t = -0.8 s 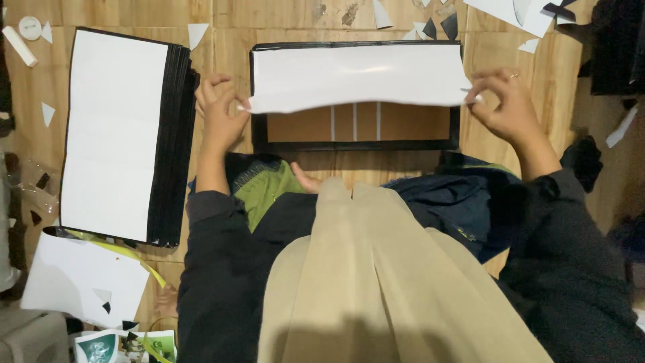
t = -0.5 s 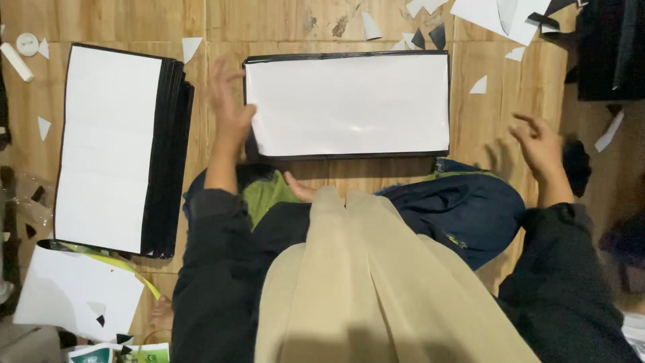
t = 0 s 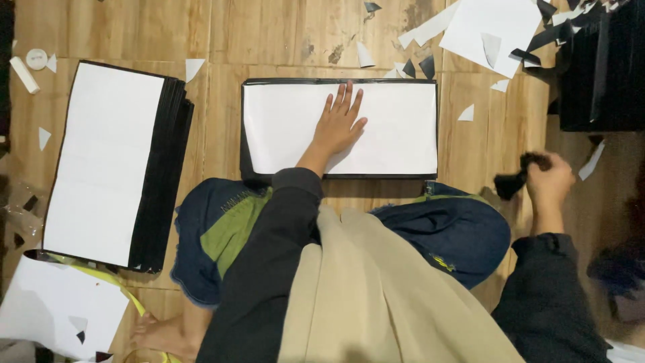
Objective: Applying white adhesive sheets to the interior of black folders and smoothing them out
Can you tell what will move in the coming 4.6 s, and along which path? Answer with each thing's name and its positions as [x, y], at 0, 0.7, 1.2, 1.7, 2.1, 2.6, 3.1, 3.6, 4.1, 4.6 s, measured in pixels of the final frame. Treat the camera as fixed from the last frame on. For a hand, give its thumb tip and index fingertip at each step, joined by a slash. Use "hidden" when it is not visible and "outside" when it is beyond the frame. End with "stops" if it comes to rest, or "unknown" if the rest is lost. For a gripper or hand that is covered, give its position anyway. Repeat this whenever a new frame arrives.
small black smoothing cloth: [518, 177] hidden hidden [426, 133] [345, 136] [347, 124] [349, 136] [321, 75] [320, 166] [299, 120]
left hand: [361, 117]/[355, 88] [278, 115]/[273, 93] [279, 115]/[271, 90] [260, 118]/[246, 96] [261, 119]/[244, 98] [262, 119]/[245, 98] [262, 118]/[245, 97] stops
right hand: [531, 167]/[526, 154] [293, 123]/[287, 100] [349, 110]/[365, 84] [433, 121]/[454, 107] [359, 145]/[352, 139] [363, 135]/[351, 129] [357, 138]/[360, 140] [330, 78]/[330, 78] [331, 173]/[328, 172] [314, 125]/[309, 121]

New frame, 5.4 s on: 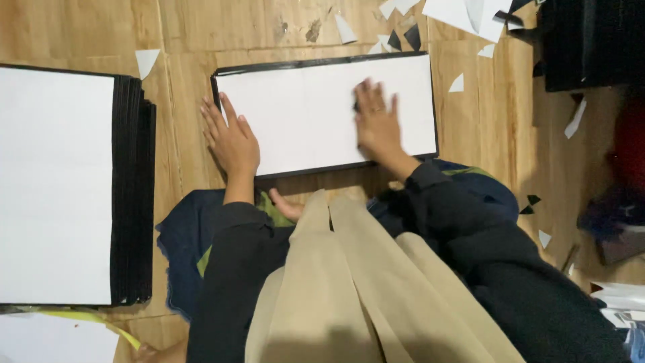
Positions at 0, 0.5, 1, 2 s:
small black smoothing cloth: [361, 105] [345, 110] [329, 115] [454, 133]
left hand: [242, 123]/[222, 101] [242, 125]/[222, 102] [227, 128]/[207, 105] [221, 132]/[204, 111]
right hand: [357, 118]/[359, 89] [326, 121]/[318, 93] [330, 143]/[325, 116] [463, 92]/[467, 82]

